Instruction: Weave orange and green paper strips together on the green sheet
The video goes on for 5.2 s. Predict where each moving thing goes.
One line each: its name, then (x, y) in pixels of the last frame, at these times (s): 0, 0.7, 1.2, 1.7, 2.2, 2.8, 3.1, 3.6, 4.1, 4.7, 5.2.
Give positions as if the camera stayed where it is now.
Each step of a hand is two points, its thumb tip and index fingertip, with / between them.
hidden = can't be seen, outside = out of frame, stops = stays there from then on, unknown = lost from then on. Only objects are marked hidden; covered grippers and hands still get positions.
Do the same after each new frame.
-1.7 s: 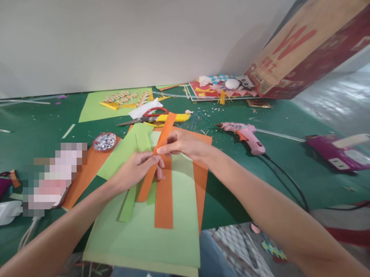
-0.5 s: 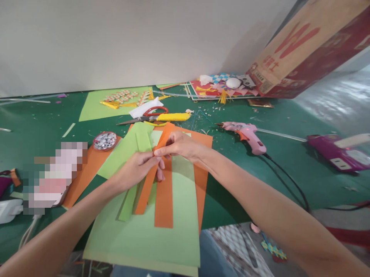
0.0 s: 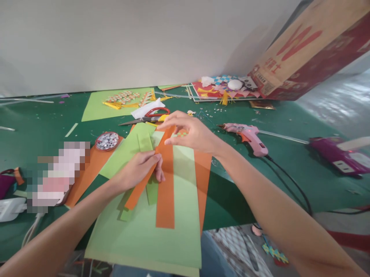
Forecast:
narrow orange paper strip: (151, 166) (148, 173) (149, 174) (151, 174) (149, 173) (150, 169) (152, 166) (151, 167) (149, 167) (149, 169) (149, 171)
right hand: (164, 141)/(160, 130) (162, 147)/(168, 151) (161, 147)/(165, 151) (160, 146)/(165, 151) (160, 143)/(161, 142) (158, 155)/(163, 153) (158, 152)/(165, 151) (162, 137)/(174, 139) (170, 123)/(179, 127) (161, 154)/(169, 157) (171, 143)/(181, 140)

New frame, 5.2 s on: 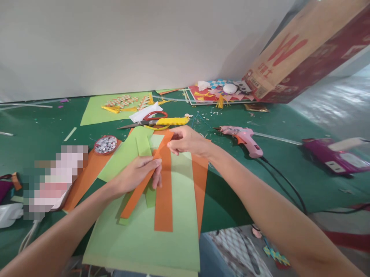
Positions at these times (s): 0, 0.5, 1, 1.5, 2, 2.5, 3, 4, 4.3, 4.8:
narrow orange paper strip: (147, 174) (149, 172) (171, 185) (175, 190) (164, 180) (154, 166) (144, 154) (115, 133) (130, 137) (139, 146)
wide orange paper strip: (164, 189) (164, 189) (171, 193) (182, 189) (183, 194) (184, 193) (183, 192) (183, 191) (181, 189) (180, 189)
left hand: (163, 159)/(156, 178) (162, 157)/(157, 176) (160, 151)/(165, 164) (153, 146)/(148, 156) (143, 141)/(138, 150) (144, 140)/(144, 144) (140, 137)/(140, 144) (116, 128)/(114, 138) (131, 130)/(126, 141) (143, 137)/(138, 147)
right hand: (169, 147)/(178, 143) (177, 129)/(181, 129) (159, 144)/(166, 148) (155, 153)/(160, 154) (156, 160)/(161, 160) (155, 159)/(160, 159) (155, 159)/(161, 159) (158, 156)/(162, 157) (160, 145)/(159, 145) (153, 148)/(158, 152)

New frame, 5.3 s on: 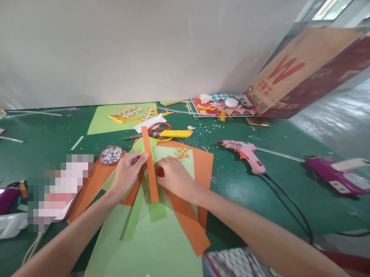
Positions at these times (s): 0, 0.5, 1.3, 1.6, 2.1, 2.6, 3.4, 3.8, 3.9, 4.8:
narrow orange paper strip: (150, 164) (150, 164) (143, 159) (146, 164) (145, 163) (148, 171) (154, 174) (128, 163) (129, 164) (140, 161)
wide orange paper strip: (184, 212) (178, 214) (177, 211) (177, 211) (172, 188) (167, 187) (150, 188) (133, 191) (128, 193) (127, 185)
narrow green paper strip: (138, 204) (138, 204) (138, 204) (138, 204) (138, 204) (138, 204) (138, 204) (141, 192) (137, 192) (152, 204)
wide green paper strip: (154, 186) (154, 186) (154, 186) (154, 186) (154, 186) (154, 186) (154, 186) (122, 202) (123, 200) (135, 191)
left hand: (150, 155)/(148, 163) (150, 156)/(149, 164) (142, 148)/(138, 160) (147, 151)/(141, 164) (146, 150)/(139, 162) (153, 158)/(149, 166) (153, 160)/(148, 167) (132, 150)/(130, 156) (132, 150)/(131, 157) (137, 152)/(135, 160)
right hand: (157, 175)/(158, 177) (160, 180)/(161, 166) (159, 181)/(161, 168) (158, 182)/(162, 166) (171, 161)/(168, 151) (159, 162)/(167, 159) (156, 152)/(167, 158) (145, 183)/(142, 182) (147, 185)/(146, 184) (164, 188)/(157, 193)

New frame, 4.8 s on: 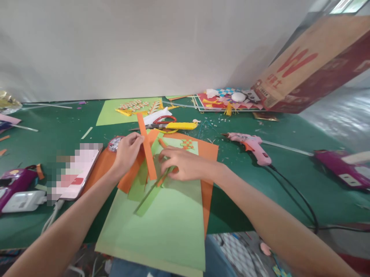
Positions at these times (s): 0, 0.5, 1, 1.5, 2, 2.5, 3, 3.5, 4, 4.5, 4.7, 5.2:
narrow orange paper strip: (146, 145) (152, 144) (157, 154) (156, 164) (162, 169) (162, 169) (162, 169) (162, 169) (162, 169) (162, 169) (162, 169) (165, 169)
narrow green paper strip: (157, 184) (163, 177) (172, 176) (173, 176) (175, 176) (159, 150) (161, 153) (164, 157) (165, 157) (170, 159) (169, 156) (141, 146)
left hand: (144, 138)/(142, 145) (152, 138)/(147, 147) (159, 144)/(152, 152) (162, 155)/(164, 152) (173, 164)/(175, 165) (153, 136)/(156, 146) (156, 137)/(158, 145) (158, 140)/(160, 147) (160, 141)/(162, 147) (168, 148)/(168, 154) (166, 147)/(167, 151) (137, 126)/(136, 136)
right hand: (168, 173)/(162, 177) (171, 164)/(169, 170) (174, 146)/(164, 149) (175, 161)/(181, 161) (177, 160)/(181, 160) (174, 154)/(178, 157) (176, 149)/(172, 152) (172, 151)/(175, 153) (173, 141)/(175, 149) (172, 149)/(171, 156) (170, 149)/(169, 154) (168, 159)/(160, 164)

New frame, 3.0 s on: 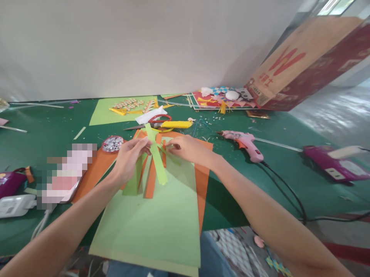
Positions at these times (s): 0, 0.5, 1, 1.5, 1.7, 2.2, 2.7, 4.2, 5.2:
narrow orange paper strip: (153, 169) (153, 169) (153, 169) (153, 169) (153, 169) (158, 170) (159, 163) (159, 157) (154, 159)
narrow green paper strip: (156, 153) (158, 157) (159, 157) (165, 159) (163, 155) (135, 146) (133, 144) (144, 146) (164, 157)
left hand: (150, 137)/(152, 145) (152, 140)/(155, 147) (154, 141)/(156, 147) (162, 148)/(162, 154) (160, 146)/(161, 151) (131, 126)/(130, 136) (128, 127)/(128, 137) (135, 128)/(141, 137) (156, 142)/(160, 149)
right hand: (171, 148)/(167, 151) (167, 150)/(170, 152) (167, 141)/(170, 148) (166, 149)/(166, 155) (165, 148)/(164, 154) (163, 159)/(155, 164) (161, 154)/(158, 160) (162, 149)/(158, 150) (169, 128)/(167, 138)

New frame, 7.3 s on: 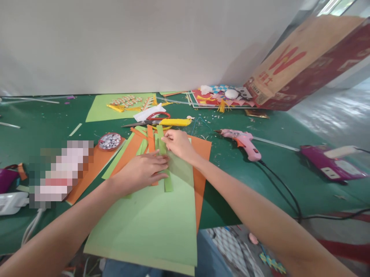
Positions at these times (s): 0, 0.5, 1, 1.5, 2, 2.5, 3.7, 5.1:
yellow utility knife: (172, 122) (172, 122) (172, 122) (172, 122) (172, 122) (172, 122) (169, 120) (197, 200)
left hand: (168, 176)/(172, 172) (173, 187)/(177, 178) (171, 177)/(168, 162) (180, 188)/(173, 182) (166, 163)/(167, 160) (177, 182)/(170, 182) (162, 165)/(165, 156) (167, 175)/(166, 157)
right hand: (162, 138)/(166, 143) (163, 139)/(166, 143) (163, 138)/(165, 142) (163, 138)/(165, 143) (163, 138)/(166, 142) (163, 138)/(164, 143) (164, 123)/(162, 119) (204, 206)/(186, 195)

